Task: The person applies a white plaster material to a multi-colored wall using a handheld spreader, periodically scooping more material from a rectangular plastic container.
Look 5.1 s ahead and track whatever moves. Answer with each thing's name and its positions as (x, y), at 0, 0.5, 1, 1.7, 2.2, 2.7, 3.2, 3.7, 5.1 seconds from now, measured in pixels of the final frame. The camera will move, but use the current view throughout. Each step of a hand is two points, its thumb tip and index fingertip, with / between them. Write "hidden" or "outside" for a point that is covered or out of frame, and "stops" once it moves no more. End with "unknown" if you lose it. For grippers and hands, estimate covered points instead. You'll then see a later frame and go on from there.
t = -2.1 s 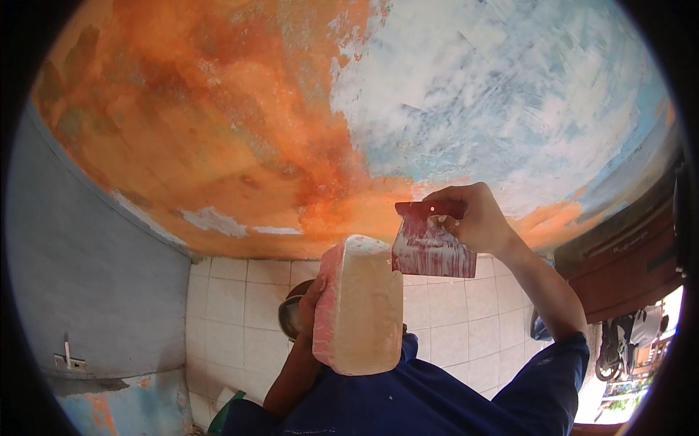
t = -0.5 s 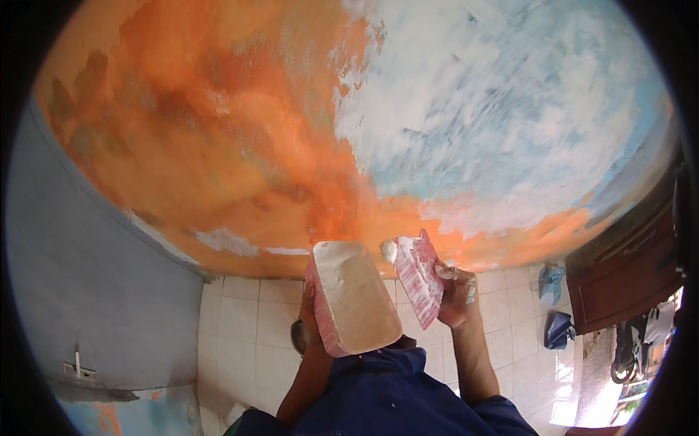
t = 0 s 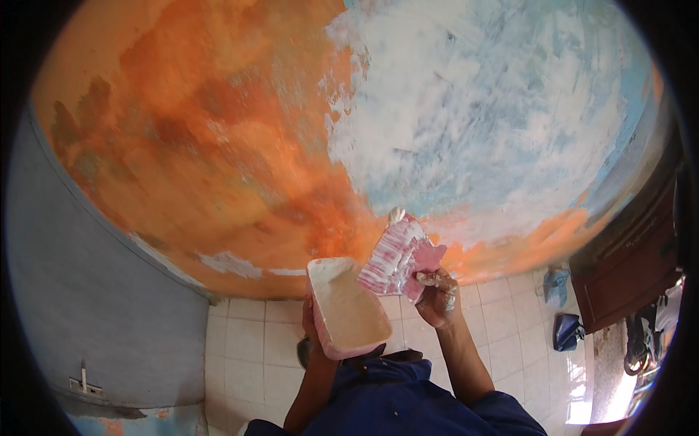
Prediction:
pink rectangular plastic container: (346, 308) hidden hidden hidden (311, 317) (312, 318) (310, 313) (301, 319) (310, 330)
red plastic plaster spreader: (401, 258) (397, 191) (358, 45) (346, 4) (356, 141) (368, 20) (354, 142) (348, 86) (356, 73)
right hand: (422, 275)/(414, 254) (414, 212)/(410, 202) (348, 76)/(347, 42) (348, 35)/(337, 10) (334, 166)/(345, 139) (367, 51)/(353, 15) (345, 165)/(339, 137) (326, 115)/(331, 88) (346, 105)/(343, 75)

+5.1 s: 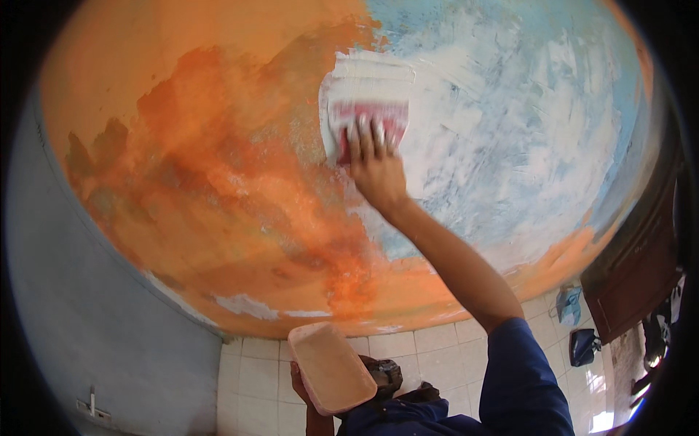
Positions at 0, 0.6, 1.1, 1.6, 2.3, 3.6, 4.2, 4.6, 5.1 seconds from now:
red plastic plaster spreader: (368, 128) (384, 111) (370, 222) (366, 227) (365, 184) (397, 170) (377, 228) (372, 246) (394, 175)
right hand: (360, 158)/(356, 130) (378, 146)/(368, 115) (372, 246)/(369, 221) (357, 252)/(357, 231) (344, 210)/(349, 185) (401, 206)/(394, 177) (377, 252)/(375, 228) (364, 264)/(362, 246) (391, 212)/(384, 186)

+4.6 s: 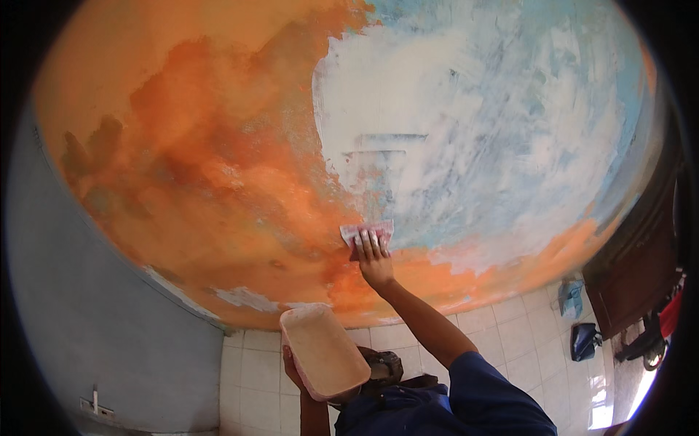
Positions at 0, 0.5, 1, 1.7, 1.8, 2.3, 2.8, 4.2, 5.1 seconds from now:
pink rectangular plastic container: (324, 352) (320, 353) (321, 350) (321, 348) (317, 350) (324, 348) (316, 353) (323, 355) (385, 359)
red plastic plaster spreader: (367, 238) (387, 164) (379, 271) (386, 286) (385, 266) (378, 266) (366, 218) (403, 270) (416, 300)
left hand: (283, 349)/(299, 328) (278, 349)/(293, 329) (277, 346)/(291, 327) (279, 343)/(293, 325) (277, 344)/(292, 326) (280, 345)/(294, 329) (276, 351)/(289, 333) (283, 350)/(300, 330) (344, 348)/(365, 332)
right hand: (360, 256)/(356, 237) (385, 203)/(377, 176) (380, 277)/(374, 262) (390, 292)/(383, 279) (394, 271)/(391, 258) (371, 285)/(368, 269) (359, 238)/(355, 218) (415, 283)/(417, 275) (422, 290)/(405, 282)

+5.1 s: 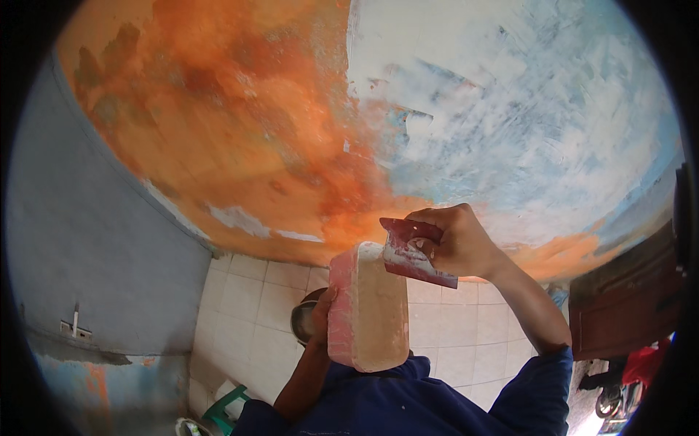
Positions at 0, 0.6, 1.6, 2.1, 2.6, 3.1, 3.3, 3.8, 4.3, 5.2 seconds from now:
pink rectangular plastic container: (369, 307) (358, 298) (362, 294) (367, 302) (365, 295) (349, 292) (347, 290) (330, 272) (287, 273) (281, 278)
red plastic plaster spreader: (417, 251) (405, 258) (408, 282) (410, 299) (407, 314) (410, 313) (412, 298) (394, 247) (383, 140) (368, 122)
left hand: (329, 285)/(355, 273) (328, 275)/(355, 267) (335, 273)/(363, 267) (343, 279)/(368, 277) (341, 276)/(364, 273) (319, 275)/(346, 265) (310, 272)/(337, 258) (292, 260)/(317, 244) (250, 263)/(271, 249) (242, 268)/(264, 252)
right hand: (426, 241)/(410, 228) (413, 243)/(401, 236) (417, 267)/(407, 257) (417, 287)/(404, 275) (413, 305)/(403, 287) (412, 299)/(404, 285) (418, 285)/(411, 271) (411, 261)/(405, 245) (377, 166)/(373, 139) (366, 154)/(358, 124)

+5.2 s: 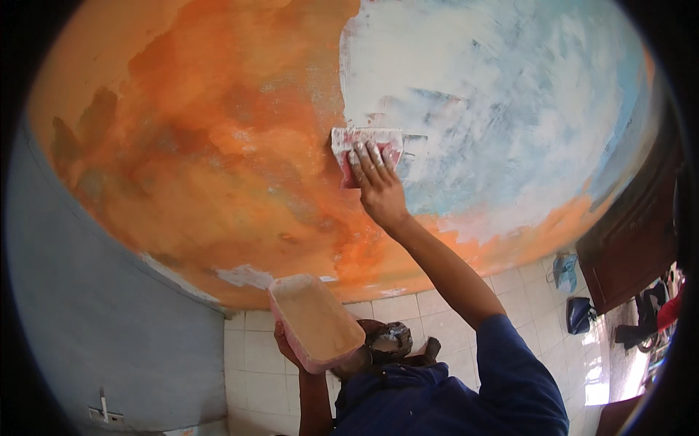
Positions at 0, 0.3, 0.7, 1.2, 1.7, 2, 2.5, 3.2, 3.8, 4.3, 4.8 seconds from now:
pink rectangular plastic container: (316, 324) (308, 327) (303, 333) (306, 331) (306, 332) (302, 334) (300, 336) (304, 330) (305, 332) (306, 331) (313, 329)
red plastic plaster spreader: (366, 154) (389, 210) (392, 176) (397, 219) (385, 196) (389, 214) (383, 188) (377, 183) (387, 159) (396, 209) (383, 166)
left hand: (275, 323)/(291, 302) (268, 330)/(282, 309) (263, 334)/(277, 314) (264, 331)/(278, 308) (265, 333)/(278, 312) (262, 337)/(275, 312) (263, 337)/(274, 315) (265, 331)/(273, 310) (266, 334)/(269, 312) (267, 330)/(280, 307) (272, 328)/(286, 306)
right hand: (370, 185)/(357, 158) (382, 229)/(375, 210) (396, 204)/(385, 177) (396, 235)/(385, 214) (375, 212)/(374, 194) (391, 225)/(384, 207) (376, 205)/(375, 181) (371, 202)/(367, 179) (386, 181)/(379, 152) (396, 226)/(389, 202) (371, 188)/(373, 164)

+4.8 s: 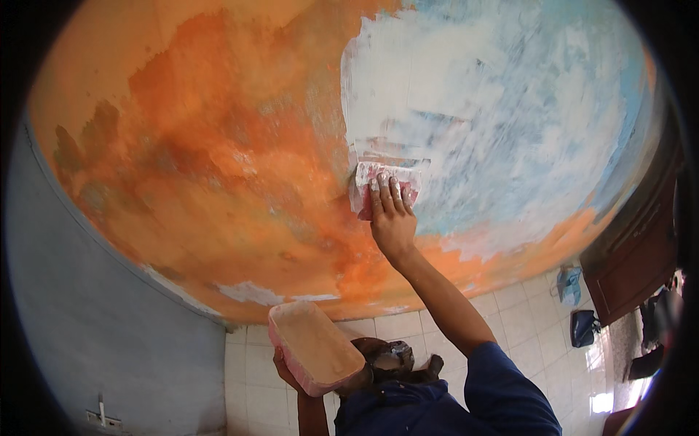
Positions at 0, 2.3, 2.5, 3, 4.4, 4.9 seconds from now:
pink rectangular plastic container: (315, 348) (306, 348) (306, 349) (306, 352) (332, 346) hidden
red plastic plaster spreader: (387, 187) (372, 203) (383, 245) (404, 185) (465, 159) (421, 263)
left hand: (274, 346)/(288, 324) (266, 350)/(278, 328) (266, 350)/(277, 328) (265, 355)/(274, 333) (292, 345)/(309, 323) unknown
right hand: (375, 209)/(377, 186) (369, 226)/(364, 203) (379, 261)/(374, 243) (402, 211)/(393, 186) (452, 188)/(456, 164) (423, 272)/(417, 257)

